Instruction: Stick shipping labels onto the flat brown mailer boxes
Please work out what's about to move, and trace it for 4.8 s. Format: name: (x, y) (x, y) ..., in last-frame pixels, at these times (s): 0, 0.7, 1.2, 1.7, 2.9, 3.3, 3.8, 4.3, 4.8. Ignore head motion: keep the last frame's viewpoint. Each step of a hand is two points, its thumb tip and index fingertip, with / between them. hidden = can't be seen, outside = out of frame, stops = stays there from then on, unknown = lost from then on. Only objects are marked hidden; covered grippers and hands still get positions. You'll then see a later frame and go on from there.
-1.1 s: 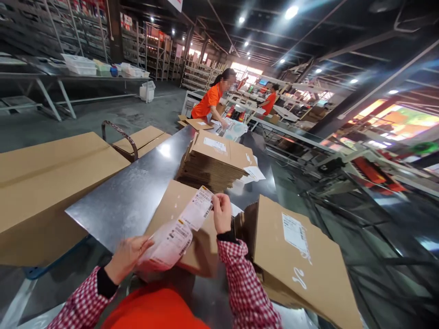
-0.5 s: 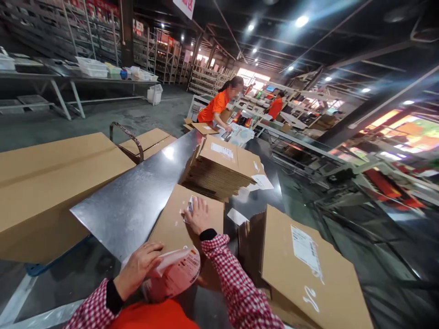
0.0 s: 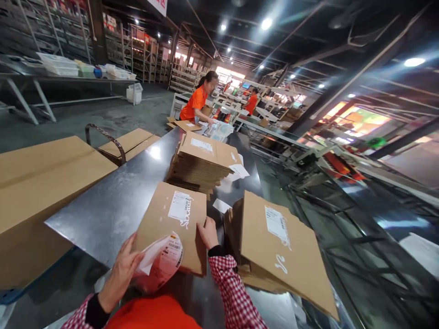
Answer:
strip of shipping labels: (159, 261) (161, 270) (146, 275) (151, 268) (146, 270) (143, 273) (166, 290) (150, 269) (146, 271)
flat brown mailer box: (216, 234) (278, 246) (285, 244) (285, 244) (285, 244) (285, 244) hidden hidden hidden
flat brown mailer box: hidden (176, 225) (176, 225) (176, 225) (176, 225) (172, 227) (283, 244) (294, 248) (294, 248)
white shipping label: (213, 210) (280, 225) (280, 220) (280, 220) (280, 220) (280, 220) hidden hidden hidden
white shipping label: hidden hidden hidden hidden (179, 206) (177, 210) (280, 221) stops
left hand: (140, 256)/(143, 256) (142, 259)/(146, 253) (123, 269)/(124, 248) (149, 253)/(148, 243) (139, 256)/(147, 253) (130, 260)/(136, 256) (149, 273)/(161, 272) (126, 241)/(128, 221) (147, 253)/(146, 239)

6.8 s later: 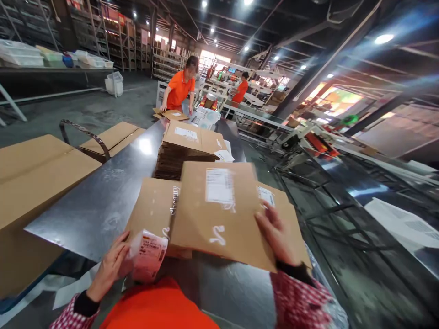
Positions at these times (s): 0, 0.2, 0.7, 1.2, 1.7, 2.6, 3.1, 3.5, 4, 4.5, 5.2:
strip of shipping labels: (146, 255) (150, 255) (146, 258) (138, 258) (149, 254) (147, 247) (148, 248) (147, 251) (135, 256) (147, 254) (136, 256)
flat brown mailer box: (221, 212) (265, 216) (267, 218) (267, 218) (267, 218) (267, 218) hidden hidden hidden hidden hidden
flat brown mailer box: (155, 212) (155, 212) (155, 212) (155, 212) (155, 212) (166, 215) (269, 216) (240, 204) stops
white shipping label: (219, 186) (267, 197) (267, 199) (267, 199) (267, 199) (267, 199) hidden hidden hidden hidden hidden
white shipping label: hidden hidden hidden hidden hidden (171, 200) (269, 196) (284, 204) stops
left hand: (128, 247)/(133, 248) (129, 246)/(134, 247) (126, 253)/(127, 241) (137, 237)/(135, 227) (135, 249)/(139, 245) (127, 241)/(133, 239) (133, 240)/(137, 238) (130, 244)/(134, 241) (135, 239)/(134, 233) (128, 247)/(131, 249) (129, 242)/(136, 242)
right hand: (253, 213)/(256, 199) (296, 218)/(302, 212) (155, 243)/(153, 242) (151, 231)/(148, 235) unknown

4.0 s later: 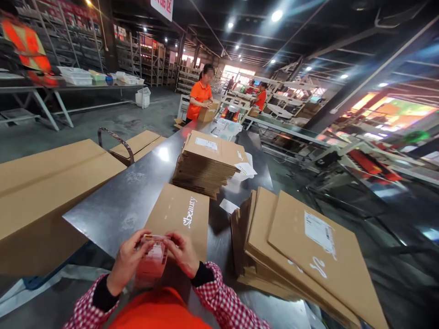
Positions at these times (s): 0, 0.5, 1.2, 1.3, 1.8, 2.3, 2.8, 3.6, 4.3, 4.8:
strip of shipping labels: (152, 258) (162, 259) (151, 259) (149, 261) (152, 266) (174, 271) (158, 268) (157, 253) (159, 252) (148, 265)
flat brown mailer box: (178, 223) (178, 223) (178, 223) (177, 226) (205, 223) (305, 248) stops
white shipping label: hidden (188, 202) (184, 209) (184, 210) (205, 199) (298, 223) stops
white shipping label: hidden hidden hidden hidden hidden hidden hidden (191, 209) (180, 212) (179, 212)
left hand: (153, 241)/(152, 235) (145, 248)/(147, 250) (145, 244)/(151, 245) (143, 244)/(148, 248) (141, 250)/(148, 241) (163, 243)/(171, 243) (160, 255)/(159, 239) (142, 242)/(144, 247) (146, 243)/(151, 244) (134, 239)/(139, 235)
right hand: (164, 241)/(162, 243) (190, 197)/(194, 193) (192, 205)/(198, 199) (204, 211)/(210, 209) (247, 237)/(254, 221) unknown

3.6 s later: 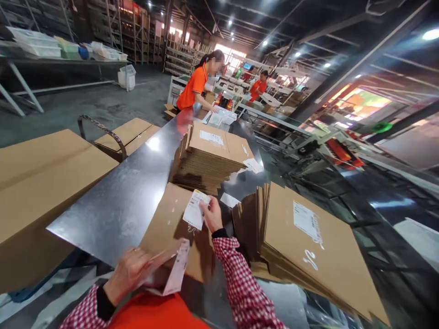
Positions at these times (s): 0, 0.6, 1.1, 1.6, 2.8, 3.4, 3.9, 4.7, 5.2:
strip of shipping labels: (169, 268) (170, 265) (160, 282) (204, 314) (173, 277) (167, 265) (162, 262) (172, 275) (173, 283)
flat brown mailer box: (180, 228) (180, 228) (177, 235) (319, 250) (313, 243) (313, 243) (313, 243) hidden hidden
flat brown mailer box: hidden hidden hidden (181, 229) (181, 229) (181, 229) (181, 229) (308, 242) (321, 249)
white shipping label: (196, 209) (183, 211) (184, 214) (308, 224) (308, 219) (308, 219) (308, 219) hidden hidden
white shipping label: hidden hidden hidden hidden hidden (185, 212) (186, 212) (309, 214) (320, 228)
left hand: (152, 259)/(153, 262) (155, 257)/(160, 255) (142, 257)/(145, 247) (184, 300)/(192, 286) (167, 252)/(165, 241) (153, 258)/(153, 263) (150, 254)/(153, 253) (164, 268)/(166, 265) (155, 255)/(155, 237)
right hand: (202, 202)/(203, 199) (183, 209)/(188, 199) (211, 251)/(216, 232) (371, 272)/(378, 252) (189, 246)/(185, 250) (188, 210)/(194, 197) (202, 216)/(209, 209) (382, 274)/(371, 259) (180, 293)/(172, 287)

